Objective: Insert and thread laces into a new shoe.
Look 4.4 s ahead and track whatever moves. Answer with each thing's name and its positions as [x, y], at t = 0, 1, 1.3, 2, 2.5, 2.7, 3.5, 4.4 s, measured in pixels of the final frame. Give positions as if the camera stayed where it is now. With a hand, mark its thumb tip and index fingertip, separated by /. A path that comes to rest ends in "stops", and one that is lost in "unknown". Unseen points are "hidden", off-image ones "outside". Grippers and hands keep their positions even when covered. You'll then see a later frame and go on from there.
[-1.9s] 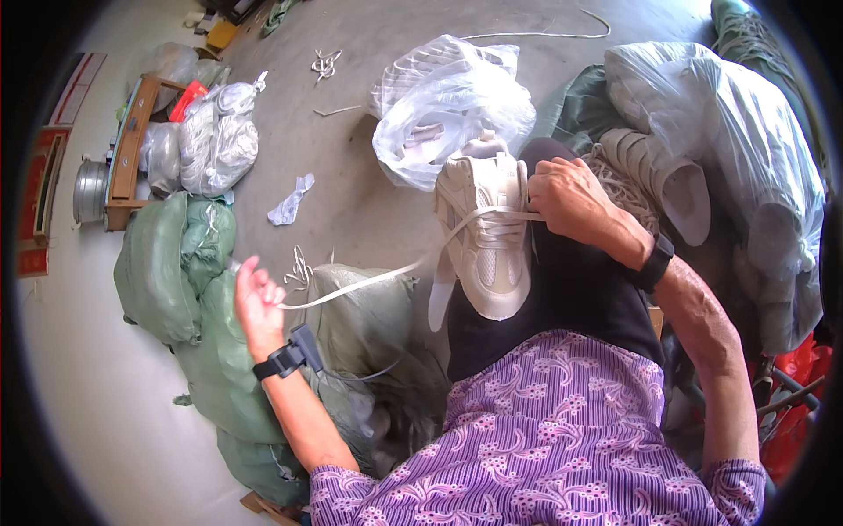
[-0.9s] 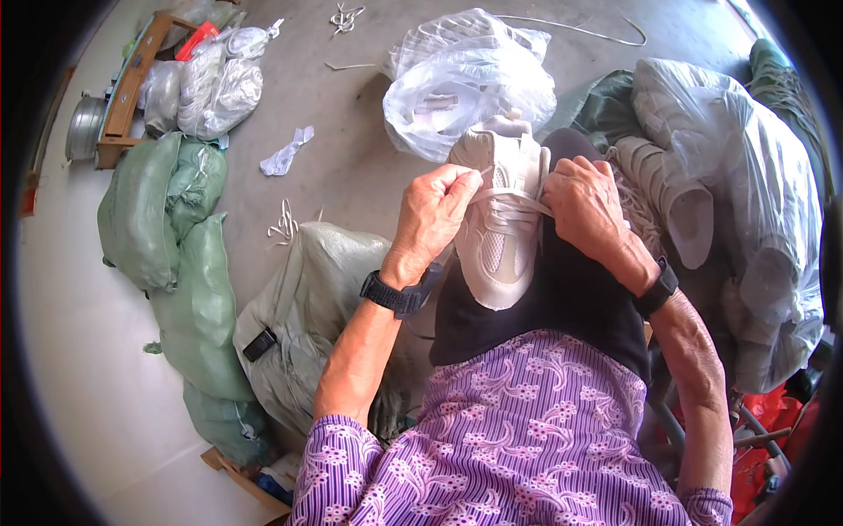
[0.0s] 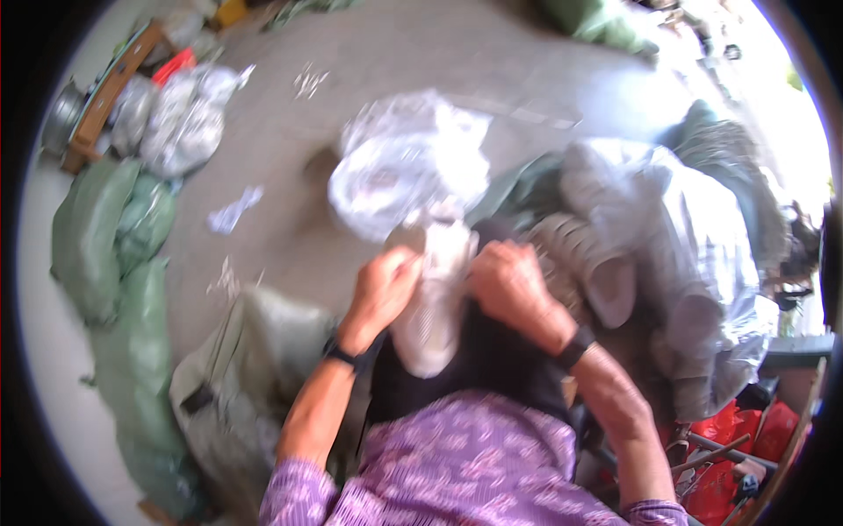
beige sneaker upper: [428, 292] [431, 301] [431, 296] [431, 296] [479, 283] [465, 286] stops
flat white shoelace: [437, 276] [424, 280] [426, 268] [433, 283] [474, 278] [442, 277] [451, 269] [456, 272]
left hand: [417, 262]/[409, 271] [331, 254]/[342, 261] [270, 217]/[286, 204] [347, 242]/[369, 235] [428, 268]/[419, 260] [427, 286]/[422, 280] [447, 275]/[444, 273] [448, 260]/[444, 273]
right hand: [477, 279]/[482, 278] [478, 253]/[479, 251] [492, 241]/[483, 224] [644, 231]/[645, 232] [562, 253]/[557, 239] [455, 293]/[462, 289] [453, 284]/[458, 276] [482, 276]/[486, 271]

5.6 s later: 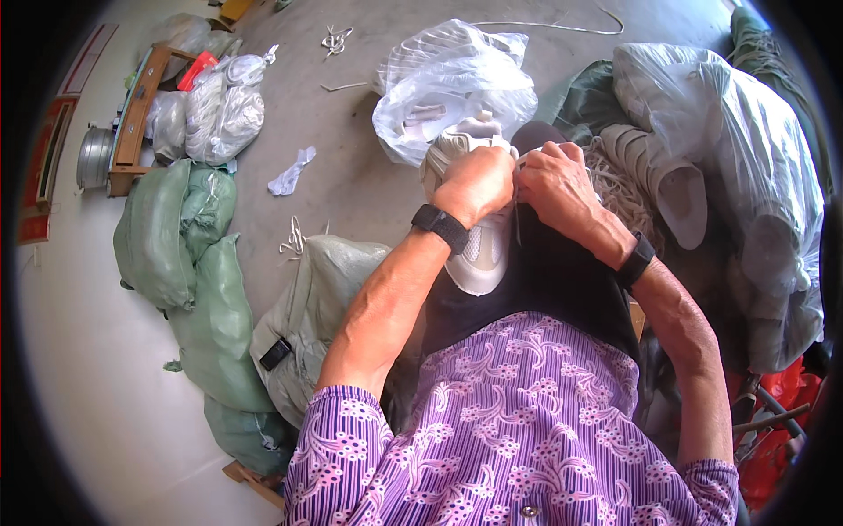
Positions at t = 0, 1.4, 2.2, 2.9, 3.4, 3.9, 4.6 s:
beige sneaker upper: [474, 210] [480, 204] [481, 207] [482, 204] [488, 200] [479, 212] [481, 219]
flat white shoelace: [515, 178] [518, 160] [513, 173] [526, 181] [554, 176] [511, 191] [509, 197]
left hand: [500, 182]/[499, 185] [511, 173]/[509, 173] [501, 168]/[503, 163] [515, 180]/[513, 181] [534, 184]/[535, 194] [460, 140]/[465, 152] [527, 183]/[523, 172]
right hand: [526, 194]/[520, 185] [529, 181]/[528, 180] [524, 179]/[520, 170] [534, 113]/[520, 127] unknown

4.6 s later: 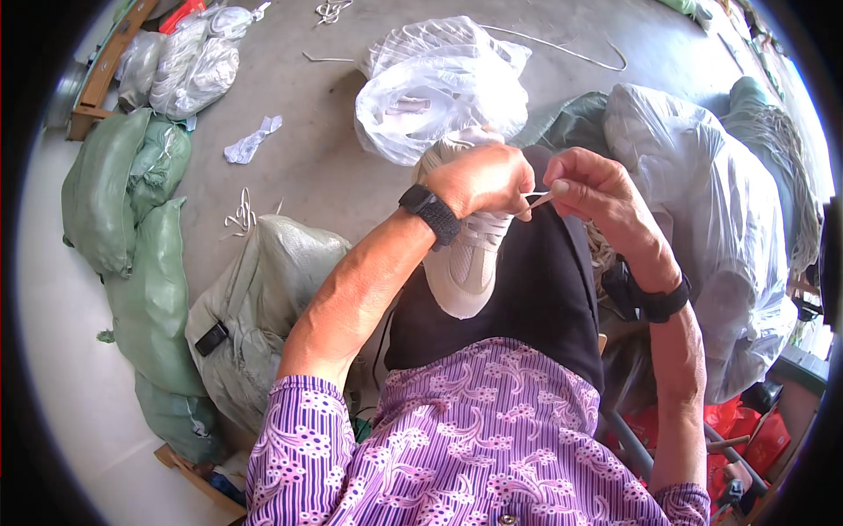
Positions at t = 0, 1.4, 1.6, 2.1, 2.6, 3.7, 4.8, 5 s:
flat white shoelace: [507, 217] [500, 214] [504, 214] [488, 211] [481, 213] stops
left hand: [524, 204]/[520, 191] [130, 245]/[138, 255] [118, 261]/[124, 255] [383, 143]/[389, 133] [480, 159]/[477, 152] [472, 190]/[476, 182] [468, 198]/[470, 187] [468, 197]/[470, 189]
right hand: [556, 182]/[552, 185] [764, 325]/[766, 303] [750, 317]/[750, 295] [517, 194]/[518, 188] [505, 198]/[500, 194] [510, 208]/[507, 206] stops

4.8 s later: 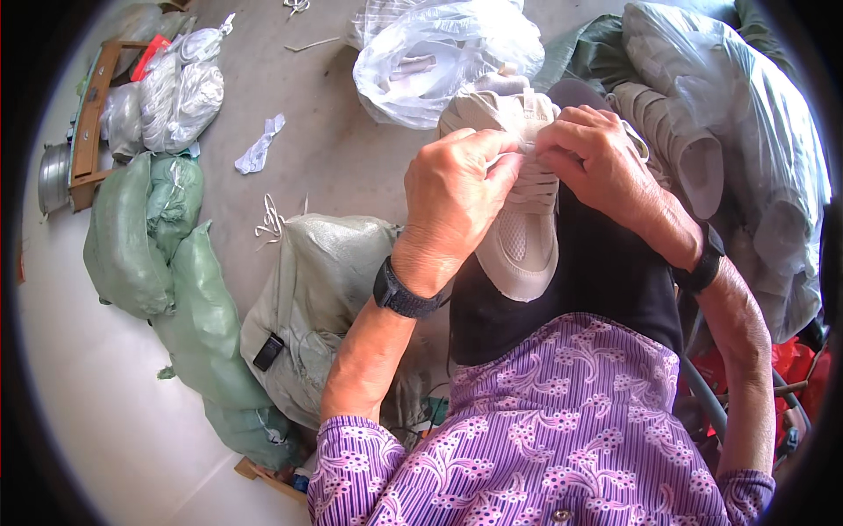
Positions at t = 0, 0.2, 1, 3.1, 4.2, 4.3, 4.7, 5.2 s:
flat white shoelace: [532, 178] [534, 177] [539, 183] [524, 169] [526, 172] [527, 168] [524, 177] [516, 165]
left hand: [509, 158]/[508, 144] [509, 156]/[509, 146] [513, 161]/[517, 162] [506, 124]/[509, 121] [271, 124]/[266, 122] [378, 115]/[376, 106] [498, 153]/[511, 138] [481, 120]/[455, 156]
right hand: [550, 155]/[551, 150] [552, 158]/[552, 153] [553, 151]/[560, 149] [724, 162]/[722, 147] [602, 243]/[609, 237] [592, 190]/[597, 186] [550, 151]/[557, 149] [561, 170]/[566, 162]

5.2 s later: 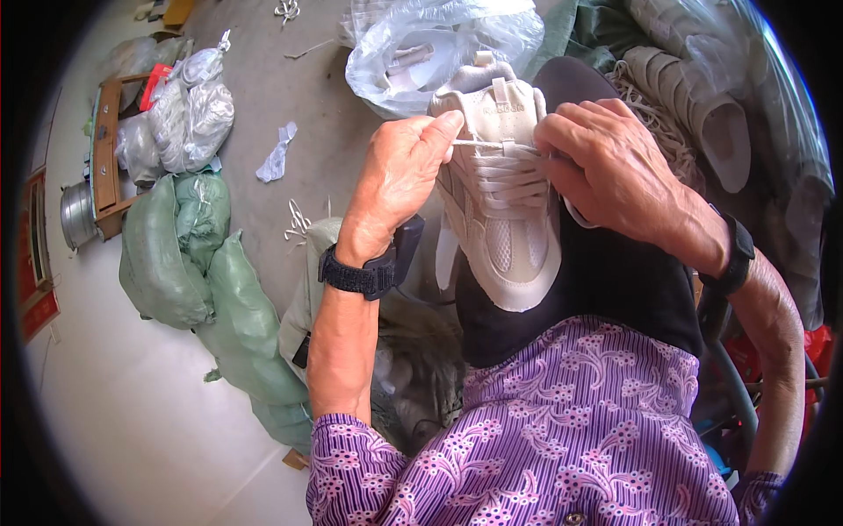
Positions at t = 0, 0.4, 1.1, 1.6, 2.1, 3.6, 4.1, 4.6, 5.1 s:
flat white shoelace: [507, 160] [508, 159] [507, 156] [512, 171] [511, 160] [531, 159] [510, 150] [514, 161] [518, 157]
left hand: [462, 118]/[445, 158] [400, 117]/[438, 147] [335, 100]/[362, 98] [496, 143]/[487, 130] [457, 126]/[439, 143] [183, 310]/[180, 298] [216, 312]/[221, 302] [345, 168]/[365, 169] [444, 142]/[452, 153]
right hand: [557, 161]/[562, 152] [567, 193]/[568, 187] [570, 185]/[545, 153] [575, 187]/[546, 151] [573, 173]/[555, 150] [786, 175]/[775, 161] [586, 143]/[576, 121] [579, 129]/[593, 130] [567, 137]/[578, 136]

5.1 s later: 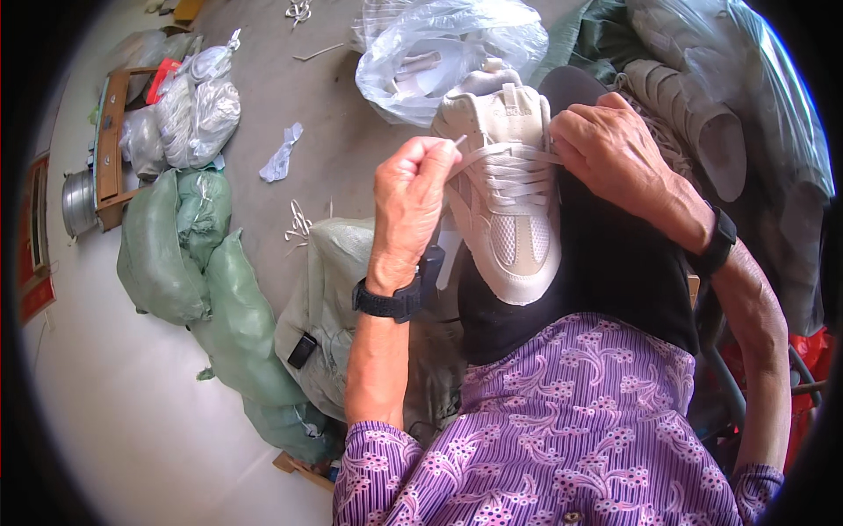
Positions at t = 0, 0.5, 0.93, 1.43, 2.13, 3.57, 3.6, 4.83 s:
beige sneaker upper: [507, 189] [509, 189] [511, 189] [519, 186] [522, 183] [504, 179] [487, 187] [489, 179]
flat white shoelace: [516, 160] [514, 165] [515, 165] [520, 162] [518, 172] [563, 145] [543, 150] [537, 151]
left hand: [447, 144]/[454, 156] [469, 147]/[466, 161] [470, 152]/[467, 169] [480, 138]/[475, 143] [470, 141]/[476, 150] [525, 142]/[526, 144] [522, 143]/[522, 145] [526, 136]/[523, 134]
right hand: [564, 143]/[574, 142] [562, 142]/[573, 145] [563, 142]/[570, 143] [568, 141]/[573, 140] [492, 135]/[481, 136] [665, 107]/[666, 101] [633, 116]/[635, 110] [539, 122]/[535, 118]

